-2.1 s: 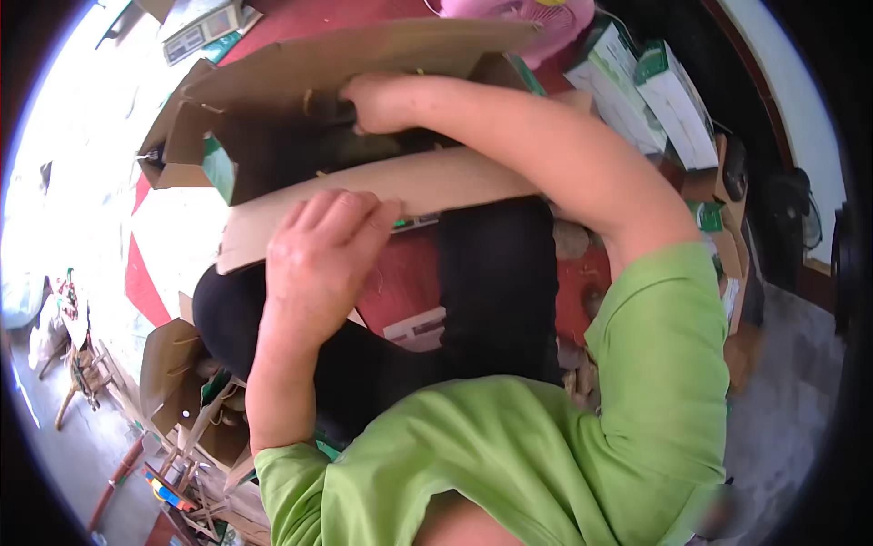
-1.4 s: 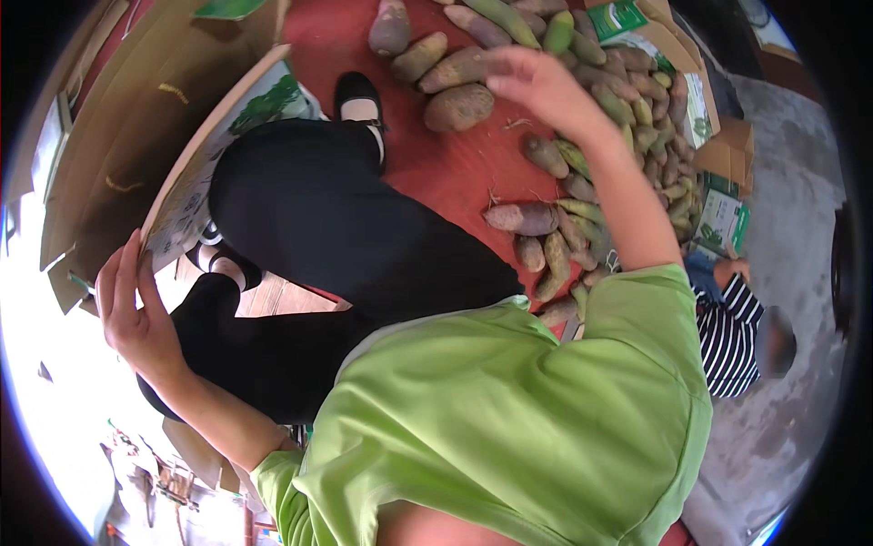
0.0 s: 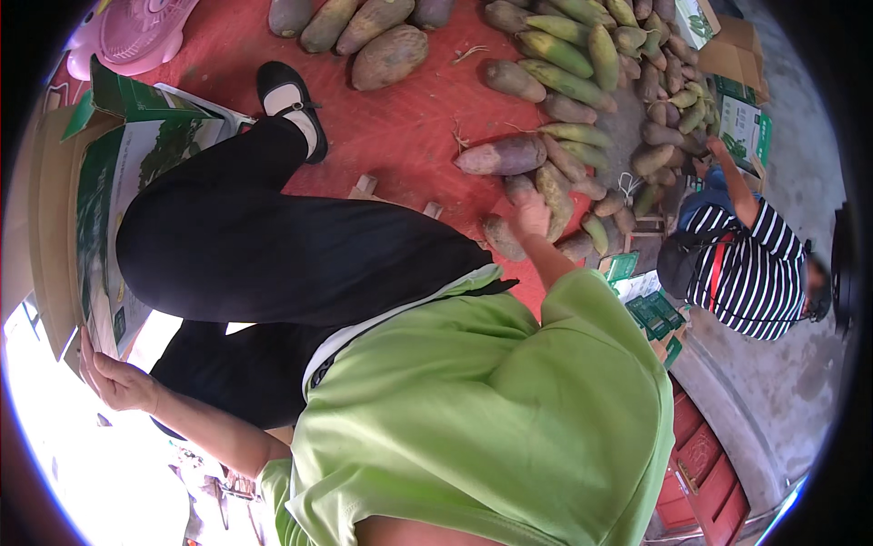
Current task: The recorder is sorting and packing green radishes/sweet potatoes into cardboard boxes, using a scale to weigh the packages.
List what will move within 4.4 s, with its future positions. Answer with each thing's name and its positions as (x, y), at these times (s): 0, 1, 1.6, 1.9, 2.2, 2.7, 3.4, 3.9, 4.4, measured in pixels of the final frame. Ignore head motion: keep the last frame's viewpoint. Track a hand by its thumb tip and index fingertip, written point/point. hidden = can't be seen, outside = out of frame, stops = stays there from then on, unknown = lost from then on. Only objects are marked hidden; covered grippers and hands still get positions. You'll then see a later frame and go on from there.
open cardboard box with green print and rope handles: (116, 218) (94, 240) (83, 271) (81, 272) (85, 281) (87, 257) (85, 225) (86, 237) (90, 236)
yellowish-brown radish: (555, 198) (575, 171) (519, 79) outside (99, 82) (161, 153) stops
long brown radish: (330, 22) (330, 22) (330, 22) (330, 22) (330, 22) (330, 22) (330, 22) (353, 28) (356, 38)
left hand: (91, 357)/(84, 329) (108, 331)/(99, 322) (136, 330)/(118, 327) (134, 336)/(119, 325) (137, 336)/(122, 325) (124, 339)/(111, 330) (115, 339)/(103, 333) (127, 339)/(112, 330) (132, 340)/(115, 329)
right hand: (514, 213)/(516, 196) (540, 195)/(553, 171) (524, 102)/(528, 75) outside unknown

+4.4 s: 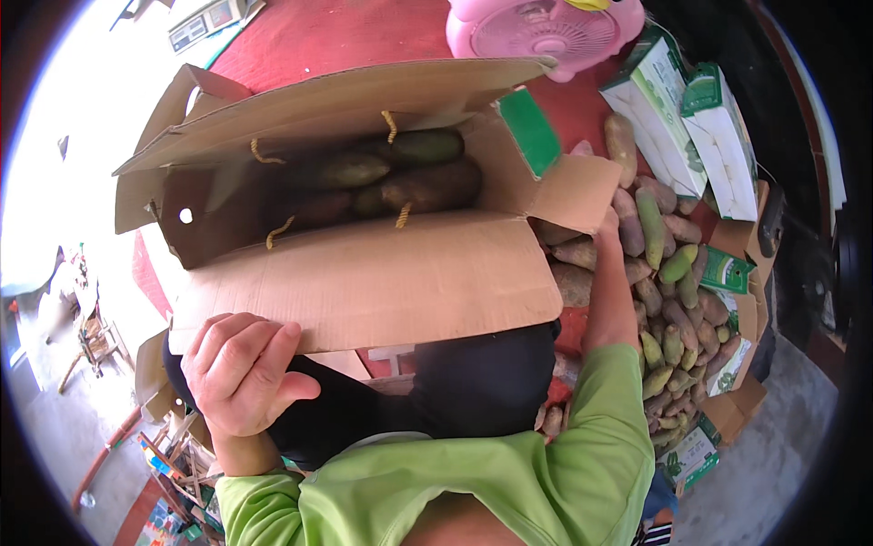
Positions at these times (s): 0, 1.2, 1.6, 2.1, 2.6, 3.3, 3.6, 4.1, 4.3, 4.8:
open cardboard box with green print and rope handles: (362, 205) (283, 230) (279, 224) (326, 226) (360, 189) (372, 182) (368, 173) (379, 177) (384, 184) (385, 197)
long brown radish: (558, 232) (683, 207) (274, 174) (313, 191) stops
long green radish: (651, 227) (651, 227) (651, 227) (651, 227) (651, 227) (651, 227) (651, 227) (651, 227) (647, 220) (637, 238)
left hand: (336, 392)/(291, 331) (301, 337)/(309, 317) (307, 337)/(316, 318) (296, 329)/(303, 310) (278, 314)/(284, 294) (223, 312)/(221, 267) (210, 314)/(206, 263) (225, 333)/(214, 265) (243, 343)/(227, 271) (289, 363)/(259, 297)
right hand: (578, 207)/(586, 200) (730, 285)/(826, 202) (252, 205)/(236, 149) (589, 104)/(571, 55) (571, 288)/(576, 281) (602, 279)/(619, 287) (612, 269)/(632, 280) (631, 249)/(663, 235) (628, 247)/(655, 245) (625, 254)/(635, 255)

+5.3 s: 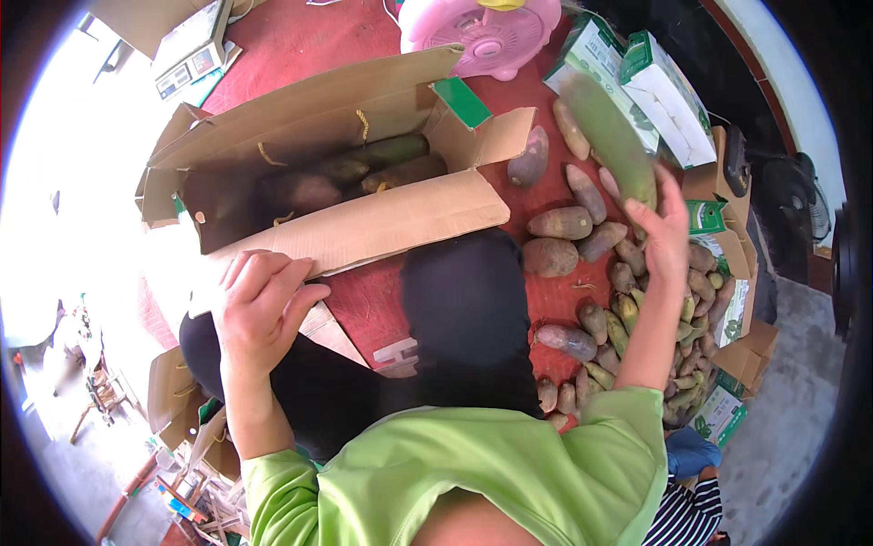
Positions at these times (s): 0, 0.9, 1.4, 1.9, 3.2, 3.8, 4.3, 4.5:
open cardboard box with green print and rope handles: (341, 171) (346, 167) (362, 170) (364, 171) (334, 159) (339, 157) stops
long green radish: (610, 139) (388, 156) (388, 156) hidden hidden hidden hidden hidden
purple radish with pale tip: (566, 340) (566, 340) (566, 340) (568, 340) (555, 335) (551, 305) (542, 290) (542, 290)
left hand: (324, 290)/(305, 263) (302, 277)/(295, 256) (264, 251)/(270, 235) (230, 237)/(238, 218) (187, 226)/(200, 206) (191, 223)/(206, 203) (197, 230)/(208, 207) (200, 229)/(212, 206)
right hand: (629, 201)/(643, 164) (487, 128)/(470, 88) (573, 312)/(575, 305) (521, 342)/(522, 337) (583, 358)/(583, 347) (587, 321)/(590, 310) (499, 340)/(496, 331) (497, 324)/(494, 314)

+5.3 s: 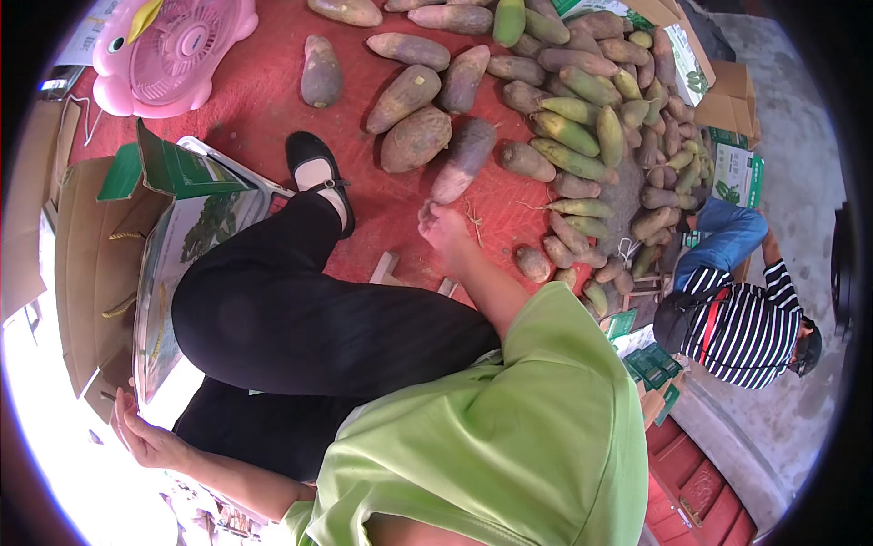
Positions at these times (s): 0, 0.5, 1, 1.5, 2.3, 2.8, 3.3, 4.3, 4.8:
purple radish with pale tip: (464, 161) (498, 133) (490, 112) (470, 138) (471, 138) (495, 129) (508, 110) (492, 81) (479, 137)
right hand: (431, 204)/(427, 201) (499, 174)/(493, 177) (488, 133)/(476, 133) (495, 181)/(493, 188) (466, 177)/(443, 181) (510, 171)/(497, 169) (553, 131)/(547, 135) (509, 87)/(533, 74) (480, 184)/(479, 169)

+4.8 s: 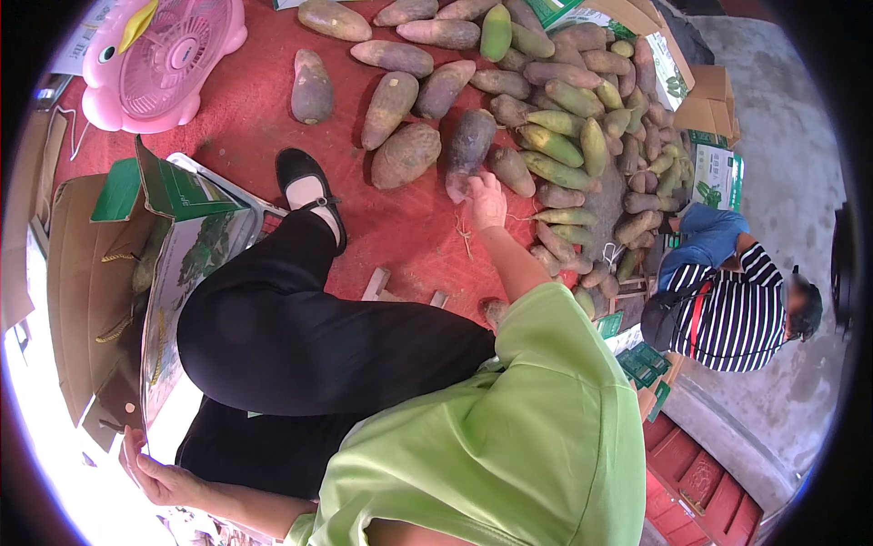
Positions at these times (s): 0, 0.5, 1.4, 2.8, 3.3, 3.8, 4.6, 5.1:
open cardboard box with green print and rope handles: (143, 280) (142, 284) (146, 277) (140, 290) (133, 329) (139, 352) (133, 326) (122, 338)
purple radish with pale tip: (468, 152) (474, 155) (473, 123) stops
short brown radish: hidden hidden hidden (517, 269) (494, 262) (450, 204) (292, 122) (39, 346)
left hand: (132, 458)/(124, 429) (130, 455)/(122, 427) (126, 457)/(117, 431) (103, 469)/(104, 444) (136, 444)/(129, 425) (137, 451)/(128, 442) (174, 434)/(163, 432) (136, 443)/(131, 437)
right hand: (468, 197)/(466, 183) (456, 185)/(457, 188) (480, 194)/(488, 195) (511, 283)/(525, 256) (498, 274)/(507, 246) (447, 214)/(450, 183) (338, 118)/(362, 41) unknown

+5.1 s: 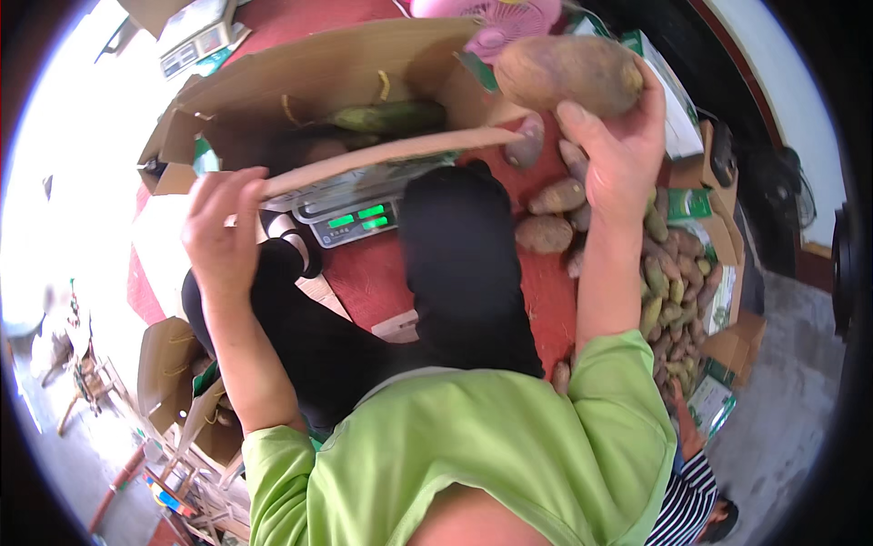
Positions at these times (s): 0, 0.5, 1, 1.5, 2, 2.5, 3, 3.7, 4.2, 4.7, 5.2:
open cardboard box with green print and rope handles: (348, 123) (357, 123) (370, 119) (348, 122) (330, 123) (336, 121) (366, 107) (375, 86) (375, 89) (360, 102) (368, 99)
short brown radish: (567, 75) (549, 238) (535, 270) (542, 270) hidden hidden hidden hidden hidden hidden hidden
open cardboard box with green flaps: hidden hidden hidden hidden hidden (249, 517) (249, 517) (307, 460) (302, 476) (295, 488) (295, 488)
left hand: (256, 183)/(255, 174) (149, 184)/(171, 168) (150, 178)/(167, 162) (171, 171)/(175, 155) (178, 157)/(159, 145) (238, 167)/(161, 146) (219, 306)/(208, 290) (332, 369)/(325, 365) (340, 409)/(333, 404) (267, 372)/(257, 385) (264, 364)/(264, 371)
right hand: (567, 106)/(621, 54) (550, 231)/(564, 232) (534, 267)/(549, 274) (551, 223)/(547, 226) (544, 63)/(534, 58) (503, 69)/(491, 74) (508, 58)/(502, 72) (510, 53)/(499, 62) (515, 56)/(507, 65) (503, 56)/(492, 65) (508, 50)/(498, 60)

